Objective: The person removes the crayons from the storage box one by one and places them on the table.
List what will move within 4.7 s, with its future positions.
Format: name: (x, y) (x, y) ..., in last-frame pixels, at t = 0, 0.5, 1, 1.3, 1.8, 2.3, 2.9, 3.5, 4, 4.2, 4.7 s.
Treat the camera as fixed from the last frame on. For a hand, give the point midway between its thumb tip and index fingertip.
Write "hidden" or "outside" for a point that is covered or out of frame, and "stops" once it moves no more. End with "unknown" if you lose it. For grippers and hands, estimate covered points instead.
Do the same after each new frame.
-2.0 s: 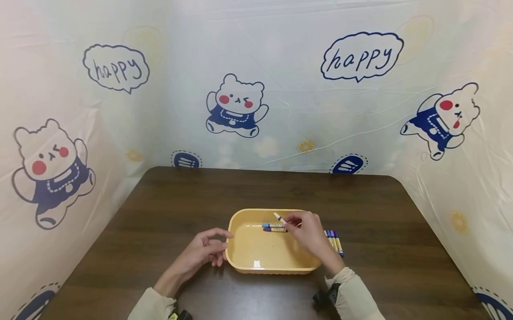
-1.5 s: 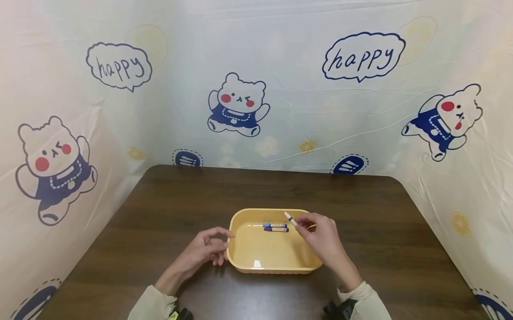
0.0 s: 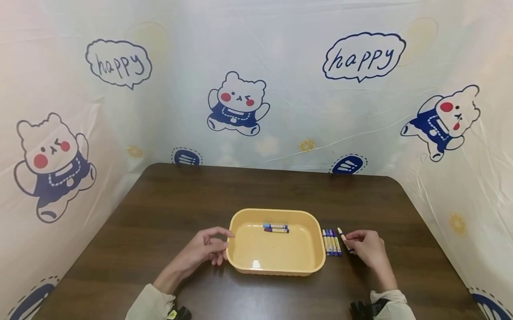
right hand: (339, 242) (337, 241) (337, 241) (335, 238) (325, 228) (296, 222) (275, 226) (270, 233) (270, 235) stops

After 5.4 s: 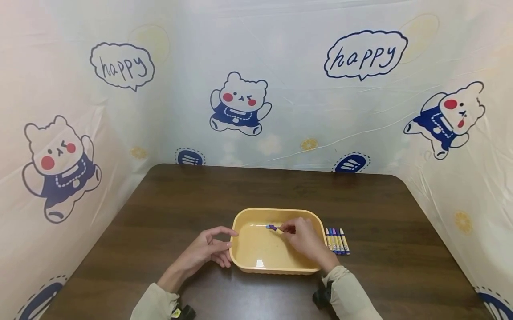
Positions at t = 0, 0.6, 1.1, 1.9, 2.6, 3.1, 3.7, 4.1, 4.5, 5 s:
purple crayon: (279, 231) (284, 221) (324, 227) (355, 237) (348, 242) stops
right hand: (273, 234) (278, 222) (319, 227) (349, 237) (344, 245) (345, 235) (332, 230) (311, 220) (284, 217) (271, 225)

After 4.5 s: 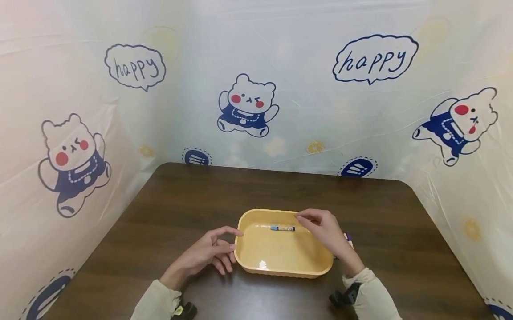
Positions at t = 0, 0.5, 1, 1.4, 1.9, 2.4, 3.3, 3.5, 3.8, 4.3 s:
light blue crayon: (283, 228) (282, 228) (286, 234) (286, 233) (284, 226) (283, 222) (324, 225) (335, 226) (351, 229) (359, 243)
right hand: (289, 218) (276, 227) (278, 235) (281, 235) (278, 230) (276, 225) (317, 227) (329, 230) (344, 232) (353, 246)

